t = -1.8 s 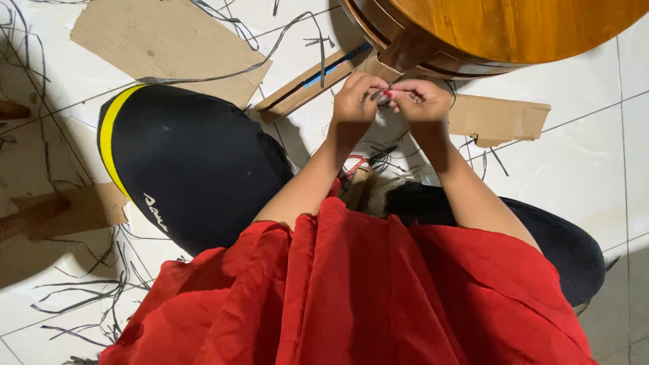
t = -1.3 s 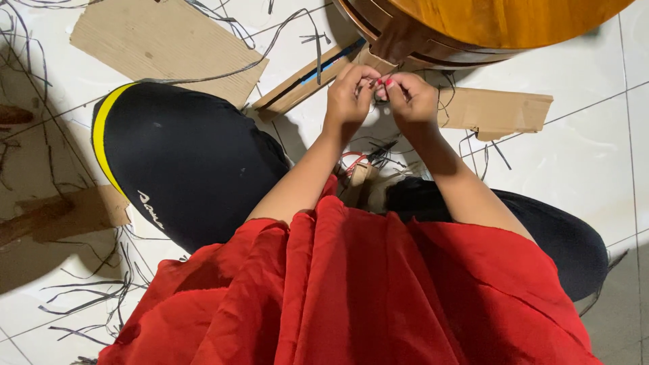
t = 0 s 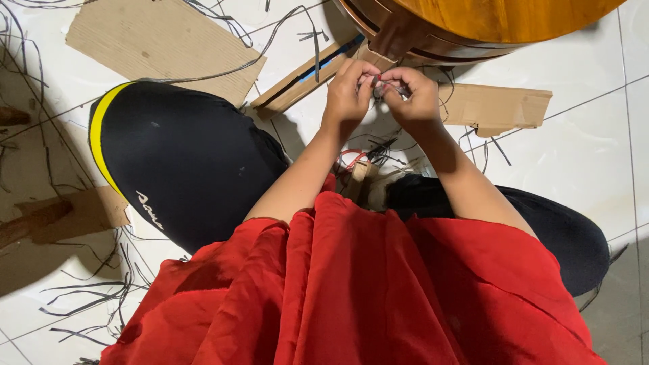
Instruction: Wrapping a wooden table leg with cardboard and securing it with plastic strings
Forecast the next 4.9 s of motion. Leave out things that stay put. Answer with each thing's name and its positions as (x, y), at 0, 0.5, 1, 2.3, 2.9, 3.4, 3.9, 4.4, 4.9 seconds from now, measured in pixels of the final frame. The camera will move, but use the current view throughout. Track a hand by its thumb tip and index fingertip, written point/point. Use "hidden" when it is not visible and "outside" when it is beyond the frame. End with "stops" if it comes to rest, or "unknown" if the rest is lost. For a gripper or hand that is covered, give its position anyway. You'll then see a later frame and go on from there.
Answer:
thin dark plastic string: (378, 82) (379, 80) (382, 80) (384, 96) (372, 108) (358, 129) (356, 140) (361, 142) (365, 118)
left hand: (368, 81)/(376, 75) (369, 81)/(377, 73) (371, 87)/(363, 56) (363, 89)/(351, 80) (336, 89)/(337, 74) (331, 104)/(329, 93) (332, 110)/(326, 90) (342, 121)/(343, 119) (345, 128)/(345, 130)
right hand: (386, 89)/(383, 82) (390, 84)/(385, 78) (387, 85)/(382, 79) (410, 69)/(410, 56) (412, 126)/(401, 123) (381, 137)/(382, 132) (379, 143)/(378, 142) (398, 152)/(400, 154) (399, 129)/(405, 130)

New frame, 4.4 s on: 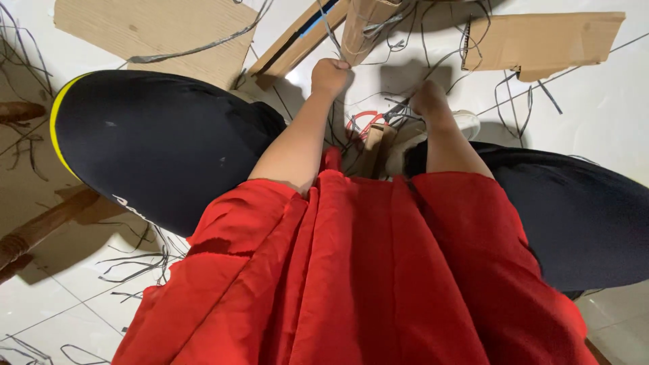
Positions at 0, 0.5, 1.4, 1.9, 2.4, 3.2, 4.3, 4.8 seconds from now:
thin dark plastic string: (373, 95) (374, 66) (383, 22) (368, 42) (361, 53) (362, 63) (359, 72) (365, 79)
left hand: (346, 76)/(348, 73) (351, 84)/(352, 85) (335, 15)/(333, 19) (334, 3)/outside (327, 38)/(332, 43) (361, 58)/(356, 52) (356, 94)/(349, 86) (359, 90)/(354, 86)
right hand: (419, 99)/(421, 101) (417, 73)/(424, 73) outside outside (389, 66)/(380, 54) (352, 95)/(339, 94) (369, 70)/(360, 68) (378, 68)/(378, 76)

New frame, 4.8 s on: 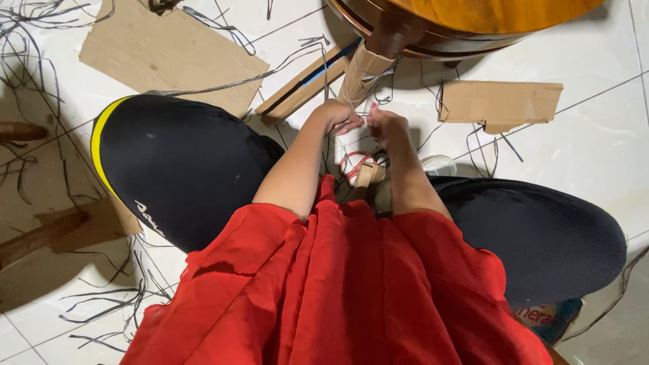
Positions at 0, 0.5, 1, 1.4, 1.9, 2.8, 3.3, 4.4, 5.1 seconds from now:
thin dark plastic string: (363, 115) (367, 98) (359, 101) (354, 103) (356, 101) (354, 104) (361, 101) (354, 100) (350, 102)
left hand: (358, 122)/(353, 120) (338, 88)/(345, 88) (335, 87)/(341, 87) (336, 87)/(345, 92) (348, 95)/(348, 102) (353, 97)/(349, 93) (351, 100)/(348, 95) (347, 99)/(345, 93) (337, 104)/(339, 102)
right hand: (374, 106)/(373, 113) (424, 83)/(414, 85) (377, 93)/(369, 98) (368, 100)/(372, 103) (367, 96)/(367, 101) (354, 112)/(354, 111) (367, 97)/(368, 103) (357, 102)/(357, 96) (352, 93)/(350, 100)

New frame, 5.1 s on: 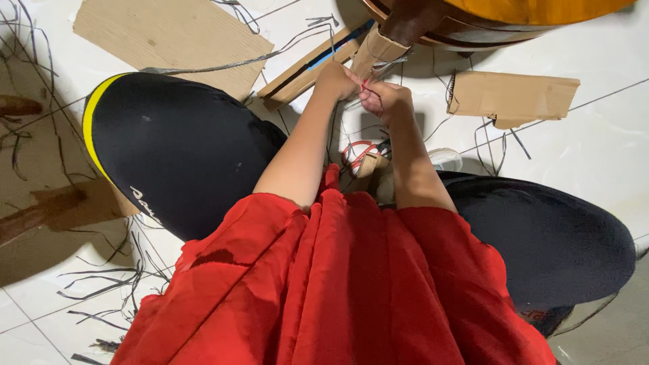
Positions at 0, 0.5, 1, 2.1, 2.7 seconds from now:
thin dark plastic string: (365, 88) (361, 89) (362, 91) (362, 97) (353, 106)
left hand: (353, 91)/(355, 90) (358, 90)/(345, 93) (355, 89)/(356, 85) (345, 87)/(342, 89) (383, 217)/(396, 221)
right hand: (371, 82)/(367, 88) (372, 88)/(374, 81) (371, 89)/(380, 82) (383, 99)/(378, 102) (369, 128)/(369, 124)

